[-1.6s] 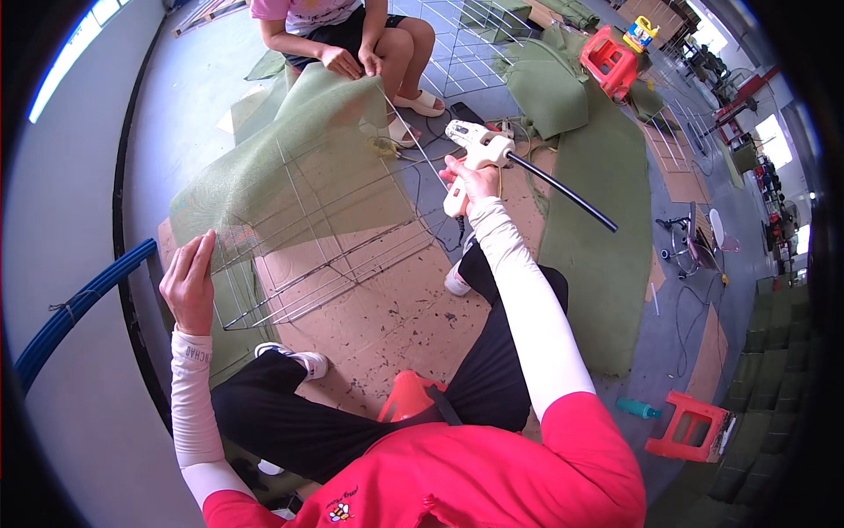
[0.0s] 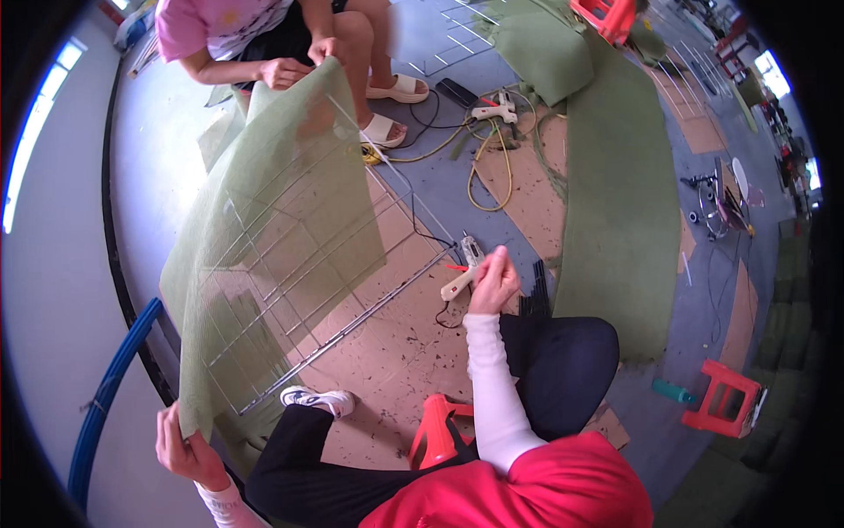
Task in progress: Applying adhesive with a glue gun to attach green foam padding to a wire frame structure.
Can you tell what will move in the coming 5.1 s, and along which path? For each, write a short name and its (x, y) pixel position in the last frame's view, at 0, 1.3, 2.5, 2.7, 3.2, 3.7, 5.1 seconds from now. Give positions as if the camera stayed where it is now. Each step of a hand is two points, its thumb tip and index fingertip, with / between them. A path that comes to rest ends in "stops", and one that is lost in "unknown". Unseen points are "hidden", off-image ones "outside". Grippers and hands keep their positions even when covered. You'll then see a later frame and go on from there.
translucent green foam sheet: (270, 218) (314, 248) (292, 263) (295, 257) stops
left hand: (187, 417)/(180, 399) (238, 411)/(246, 408) (243, 398)/(241, 394) stops
right hand: (491, 252)/(474, 271) (501, 182)/(499, 178) (483, 215)/(488, 211) (484, 213)/(490, 209) (482, 214)/(488, 212) (477, 215)/(485, 215) (478, 216)/(474, 188)

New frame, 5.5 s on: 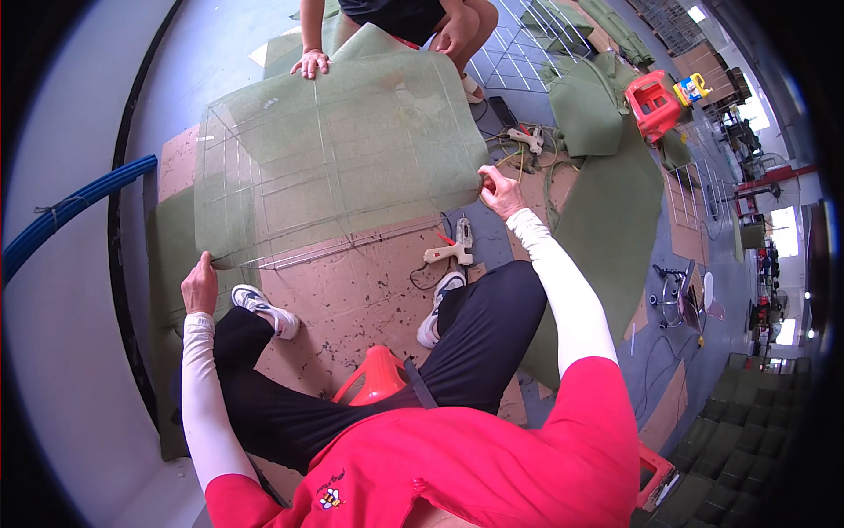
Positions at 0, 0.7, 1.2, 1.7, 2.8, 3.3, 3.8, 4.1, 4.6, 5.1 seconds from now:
left hand: (208, 263)/(206, 251) (219, 264)/(210, 253) (217, 261)/(217, 259) (218, 255)/(220, 253) (225, 260)/(220, 256) (292, 231)/(288, 229) (448, 201)/(447, 198) (450, 198)/(449, 194) (417, 205)/(415, 195) (412, 215)/(412, 211)
right hand: (485, 187)/(482, 171) (472, 196)/(480, 172) (474, 191)/(476, 189) (475, 190)/(474, 188) (477, 188)/(476, 188) (478, 186)/(478, 186) (475, 189)/(474, 188) (477, 187)/(478, 187) (477, 186)/(477, 186) (441, 204)/(442, 178)

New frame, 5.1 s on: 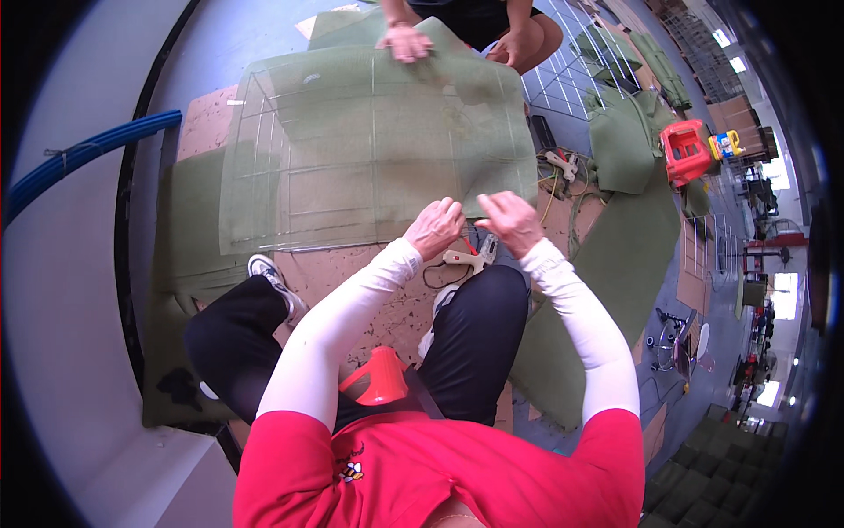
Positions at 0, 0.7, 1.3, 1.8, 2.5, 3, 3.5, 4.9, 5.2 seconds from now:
translucent green foam sheet: (377, 143) (375, 143) (368, 142) (357, 144) (369, 141) (368, 138) (373, 141) stops
left hand: (451, 229)/(451, 225) (391, 232)/(393, 226) (384, 237)/(371, 194) (275, 235)/(244, 213) (279, 241)/(260, 216) (372, 235)/(361, 183) (274, 238)/(249, 204) (374, 225)/(378, 206) (367, 233)/(373, 217)
right hand: (482, 224)/(489, 199) (455, 230)/(459, 212) (384, 239)/(395, 181) (384, 238)/(392, 182) (387, 233)/(394, 181) (384, 237)/(391, 183) (381, 235)/(389, 184) (386, 227)/(386, 204) (390, 230)/(386, 220)

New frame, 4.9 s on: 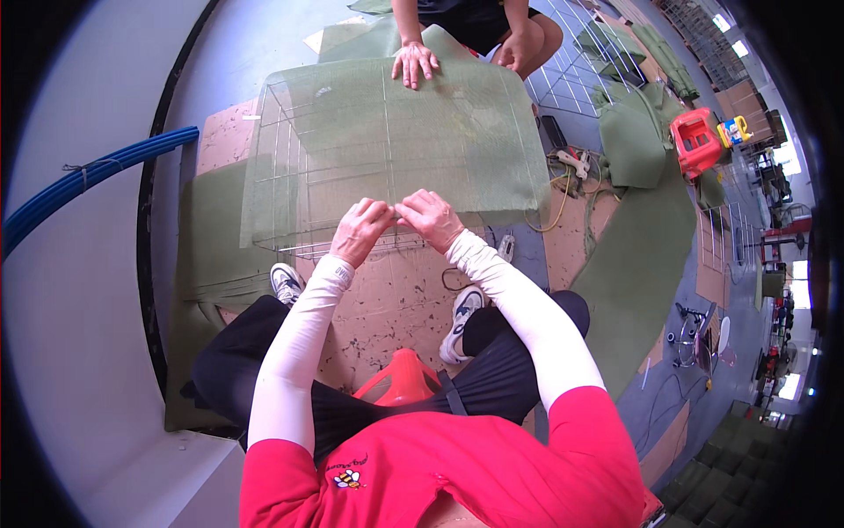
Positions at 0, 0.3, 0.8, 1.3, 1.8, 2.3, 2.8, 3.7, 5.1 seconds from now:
translucent green foam sheet: (392, 143) (387, 143) (383, 144) (378, 146) (379, 146) (378, 147) (369, 145) (379, 149) (385, 147)
left hand: (389, 226)/(392, 209) (383, 235)/(388, 219) (378, 235)/(381, 219) (335, 243)/(338, 233) (319, 244)/(316, 231) (276, 247)/(275, 244) (278, 249)/(276, 245) (279, 249)/(276, 243) (293, 245)/(297, 241)
right hand: (401, 228)/(399, 206) (405, 231)/(401, 222) (404, 233)/(404, 222) (367, 235)/(365, 232) (355, 235)/(354, 233) (355, 235)/(354, 232) (299, 246)/(297, 241) (298, 242)/(299, 240) (358, 235)/(363, 223)

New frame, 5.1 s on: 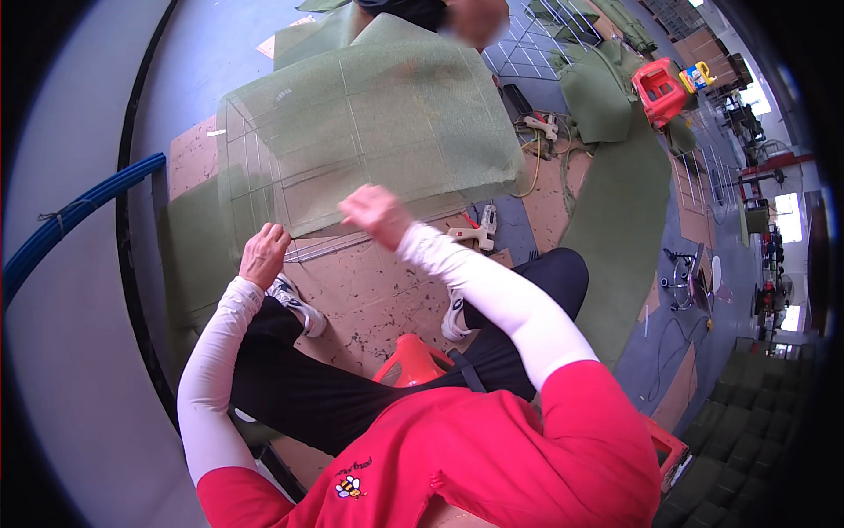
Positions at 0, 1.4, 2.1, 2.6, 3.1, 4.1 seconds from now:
translucent green foam sheet: (363, 135) (379, 130) stops
left hand: (284, 245)/(287, 240) (386, 215)/(387, 209) (457, 198)/(456, 194) (460, 200)/(458, 190) (456, 197)/(458, 191) (465, 195)/(465, 180)
right hand: (349, 224)/(353, 211) (488, 192)/(488, 187) (494, 191)/(494, 186) (506, 192)/(506, 175) (509, 185)/(510, 177) (507, 182)/(507, 171)

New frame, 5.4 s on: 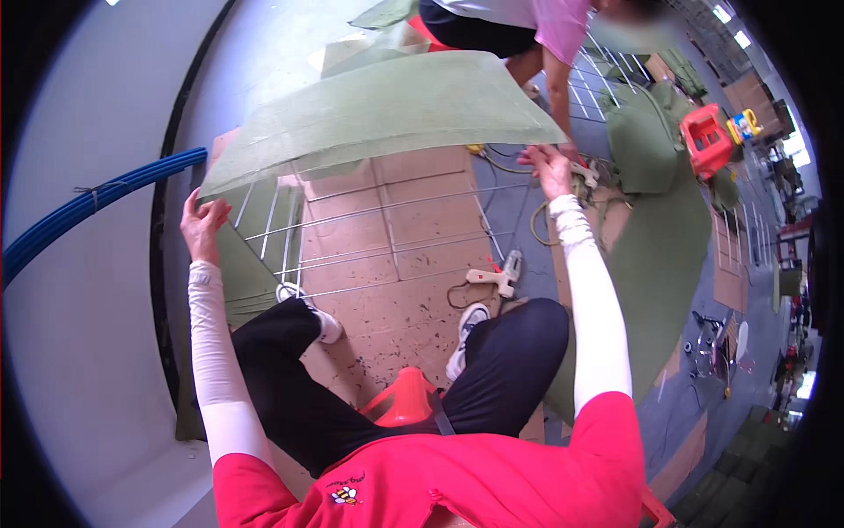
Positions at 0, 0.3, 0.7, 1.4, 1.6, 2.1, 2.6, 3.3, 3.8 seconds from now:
white hot glue gun with red trigger: (502, 276) (502, 276) (502, 276) (522, 287) (568, 286) (355, 188) (270, 162) (248, 121) (252, 120)
translucent green foam sheet: (382, 112) (387, 102) (384, 90) (396, 101) (373, 92) (356, 82) (344, 69) (318, 69) (311, 73)
left hand: (219, 199)/(202, 188) (215, 187)/(202, 175) (197, 175)/(188, 169) (206, 170)/(184, 160) (221, 161)/(193, 148) (238, 135)/(230, 123) (237, 111)/(232, 103) (234, 96)/(235, 90) (232, 97)/(235, 93)
right hand: (526, 152)/(522, 153) (547, 261)/(545, 261) (500, 306)/(498, 310) (512, 292)/(506, 291) (557, 295)/(560, 287) (426, 229)/(406, 199) (338, 211)/(329, 192) (282, 151)/(282, 140) (277, 145)/(283, 132)

